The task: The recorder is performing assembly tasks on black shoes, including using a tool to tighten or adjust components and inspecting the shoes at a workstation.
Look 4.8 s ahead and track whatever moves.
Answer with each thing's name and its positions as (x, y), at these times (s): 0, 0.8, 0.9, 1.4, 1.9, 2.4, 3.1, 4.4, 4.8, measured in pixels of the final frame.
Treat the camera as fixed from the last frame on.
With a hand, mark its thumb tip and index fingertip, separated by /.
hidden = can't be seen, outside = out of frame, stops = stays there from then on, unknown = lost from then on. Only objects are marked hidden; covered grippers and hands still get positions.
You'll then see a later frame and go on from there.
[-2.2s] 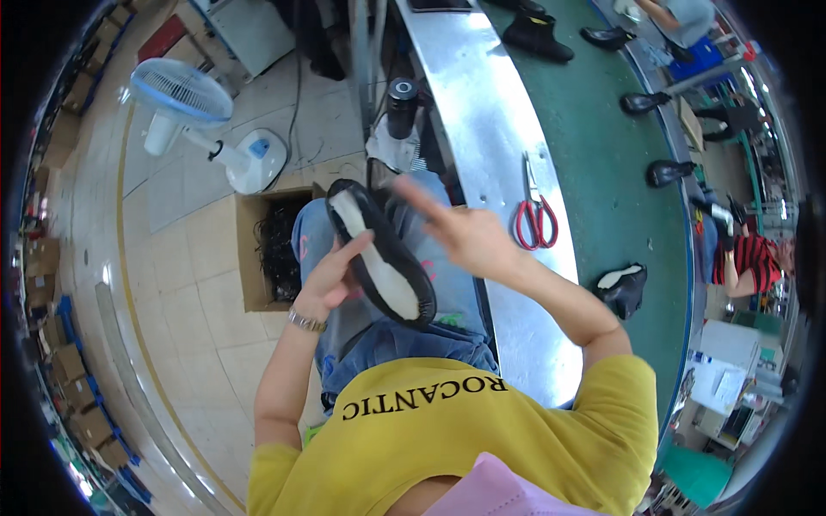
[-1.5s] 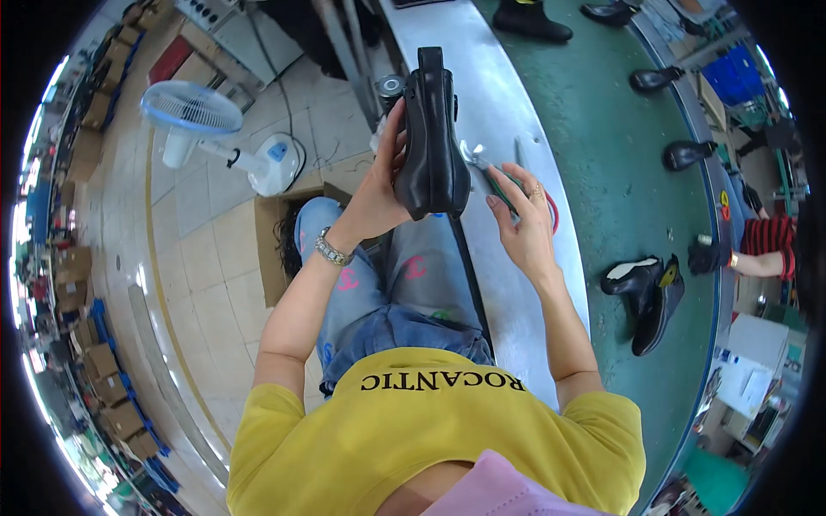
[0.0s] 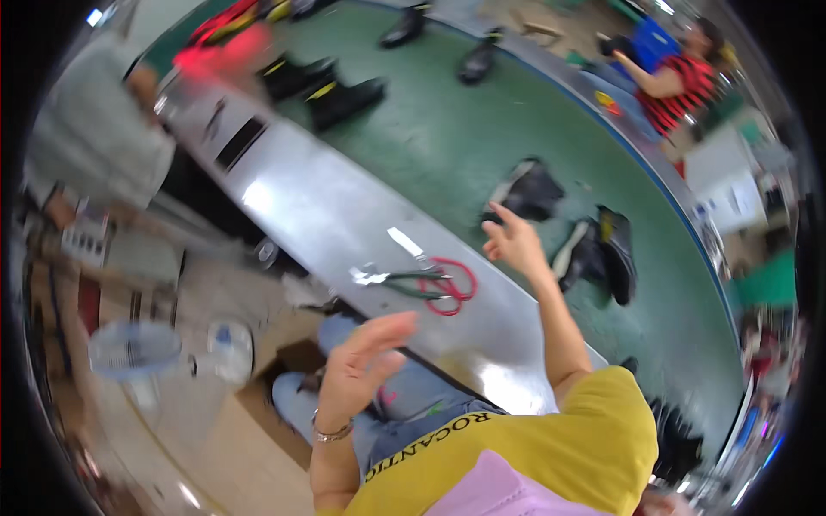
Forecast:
black ankle boot: (343, 102) (350, 114) (359, 118) (365, 372) (325, 423) (334, 429) (340, 428) (331, 432) (331, 435)
green-handled lasting pliers: (398, 279) (398, 279) (398, 279) (398, 279) (384, 272) (369, 350) (333, 393) (257, 388) (364, 274)
black zip tie: hidden hidden hidden (416, 444) (345, 428) (299, 412) (309, 413) (306, 413) (302, 414)
left hand: (399, 362)/(399, 324) (277, 390)/(293, 363) (302, 385)/(307, 357) (409, 421)/(323, 359) (374, 453)/(301, 429) (301, 420)/(309, 402) (287, 410)/(277, 398) (284, 414)/(274, 409) (278, 415)/(256, 400)
right hand: (484, 222)/(490, 203) (341, 113)/(348, 107) (353, 103)/(362, 101) (328, 338)/(325, 335) (397, 283)/(387, 258) (364, 362)/(351, 336) (332, 409)/(309, 376) (292, 403)/(245, 392) (366, 302)/(359, 263)

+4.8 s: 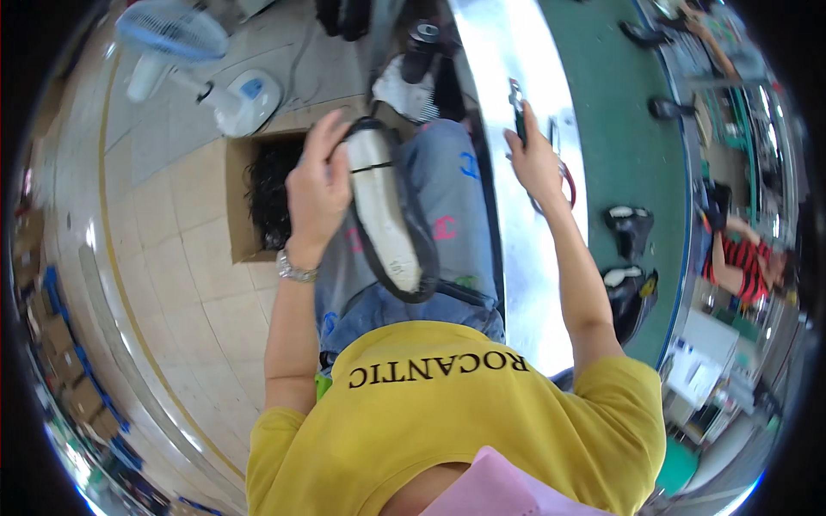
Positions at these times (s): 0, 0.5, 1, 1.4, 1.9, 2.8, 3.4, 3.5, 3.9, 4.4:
black ankle boot: (387, 213) (385, 217) (388, 210) (380, 211) (375, 208) (421, 112) (438, 139) (442, 143) (434, 130) (430, 129)
green-handled lasting pliers: (520, 116) (510, 139) (510, 139) (510, 139) (510, 139) (546, 134) (504, 159) (508, 167) (494, 118) (500, 98)
red-handled scissors: (561, 174) (549, 198) (443, 247) (504, 260) (547, 195) (545, 209) stops
black zip tie: (372, 168) (369, 168) (378, 162) (373, 164) (368, 190) hidden hidden hidden hidden hidden
left hand: (341, 149)/(332, 115) (351, 163)/(314, 131) (380, 211)/(334, 183) (381, 198)/(331, 163) (340, 204)/(332, 199) (444, 89)/(436, 69) (447, 168)/(447, 110) (448, 174)/(452, 115) (447, 160)/(446, 115) (447, 151)/(442, 109)
right hand: (504, 135)/(523, 106) (546, 216)/(552, 208) (463, 239)/(443, 277) (488, 243)/(493, 265) (552, 200)/(566, 189) (543, 134)/(528, 118) (499, 176)/(491, 136) (501, 185)/(498, 144) (503, 132)/(496, 87) (510, 121)/(503, 64)

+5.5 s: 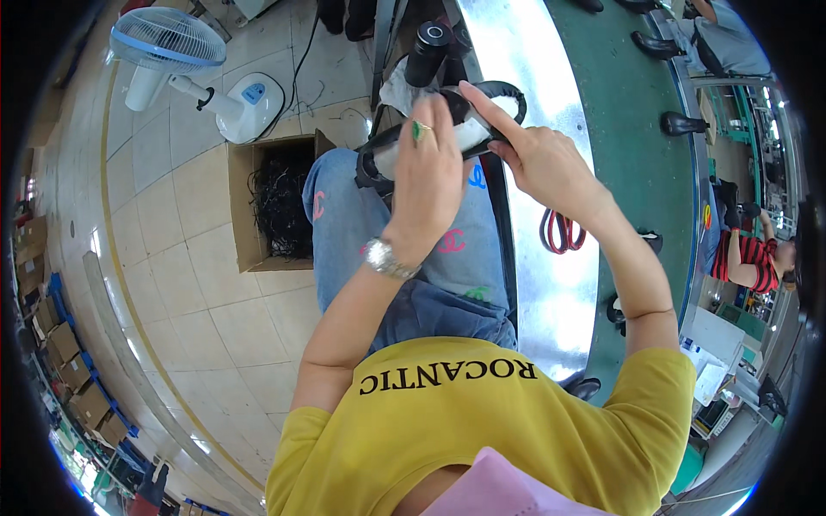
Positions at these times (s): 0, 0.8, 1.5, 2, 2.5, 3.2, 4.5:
black ankle boot: (441, 135) (439, 134) (434, 200) (388, 230) (398, 228) (390, 234) (389, 216)
green-handled lasting pliers: (475, 114) (442, 106) (495, 189) (399, 232) (413, 229) (375, 174) (358, 329)
left hand: (452, 151)/(440, 105) (417, 176)/(394, 119) (406, 234)/(345, 163) (360, 237)/(356, 231) (381, 201)/(382, 163) (390, 223)/(381, 171) (400, 283)/(358, 199)
right hand: (498, 143)/(470, 82) (474, 158)/(435, 88) (499, 211)/(491, 141) (432, 257)/(399, 218) (435, 245)/(379, 191) (409, 201)/(357, 154) (437, 299)/(351, 293)

